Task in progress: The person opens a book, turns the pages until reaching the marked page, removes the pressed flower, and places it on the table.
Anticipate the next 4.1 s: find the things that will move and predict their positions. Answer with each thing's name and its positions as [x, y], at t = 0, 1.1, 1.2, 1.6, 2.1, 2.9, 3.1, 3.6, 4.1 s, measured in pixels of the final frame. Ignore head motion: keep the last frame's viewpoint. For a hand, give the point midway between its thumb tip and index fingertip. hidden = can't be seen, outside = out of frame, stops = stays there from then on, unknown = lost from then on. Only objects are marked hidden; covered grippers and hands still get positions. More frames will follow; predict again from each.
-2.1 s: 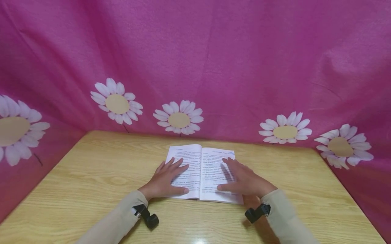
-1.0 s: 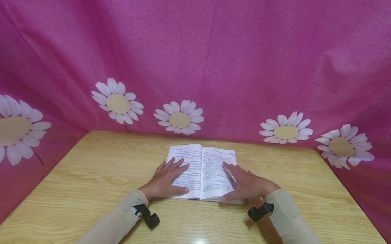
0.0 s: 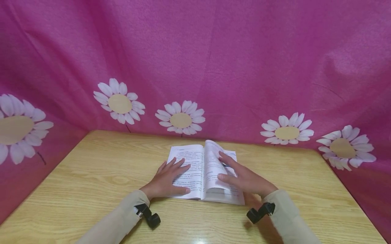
right hand: [221, 162] [223, 154] [218, 159] [204, 173] [201, 174] [197, 179] [196, 181] [195, 186] [195, 188]

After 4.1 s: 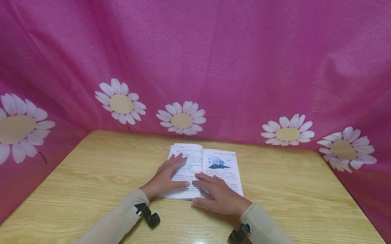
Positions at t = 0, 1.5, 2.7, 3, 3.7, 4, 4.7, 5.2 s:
right hand: [195, 188] [214, 175] [223, 178] [222, 176] [220, 172] [219, 169] [223, 158] [226, 153]

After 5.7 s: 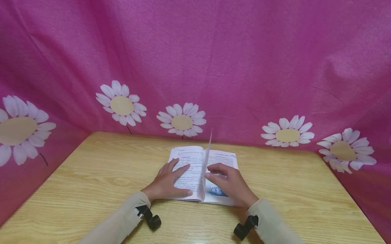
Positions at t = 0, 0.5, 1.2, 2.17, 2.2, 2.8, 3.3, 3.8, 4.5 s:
left hand: [193, 173] [173, 149] [172, 149] [193, 174] stops
right hand: [208, 170] [202, 175] [197, 183] [194, 189] [194, 189] [194, 190] [207, 175] [221, 169] [226, 174]

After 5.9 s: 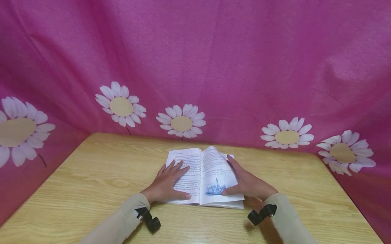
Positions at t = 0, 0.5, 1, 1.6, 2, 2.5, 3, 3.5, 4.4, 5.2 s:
right hand: [226, 170] [227, 161] [233, 157] [232, 156] [231, 153] [204, 176] [200, 180] [197, 185] [193, 193] [193, 194]

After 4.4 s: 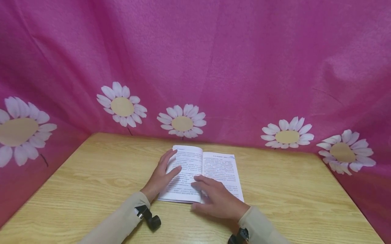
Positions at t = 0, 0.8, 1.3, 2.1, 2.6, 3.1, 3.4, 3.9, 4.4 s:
left hand: [182, 156] [194, 178] unknown
right hand: [194, 192] [194, 194] [198, 187] [221, 184] [220, 182] [215, 178] [216, 174] [216, 163] [217, 160]

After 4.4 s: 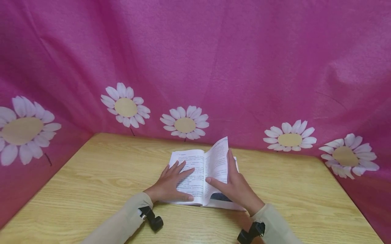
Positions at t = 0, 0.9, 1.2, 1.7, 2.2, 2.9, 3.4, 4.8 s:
left hand: [196, 180] [175, 152] [174, 152] [175, 152] [188, 162] [196, 181] stops
right hand: [220, 161] [200, 178] [197, 186] [191, 192] [188, 196] [191, 203] [213, 174] [226, 188]

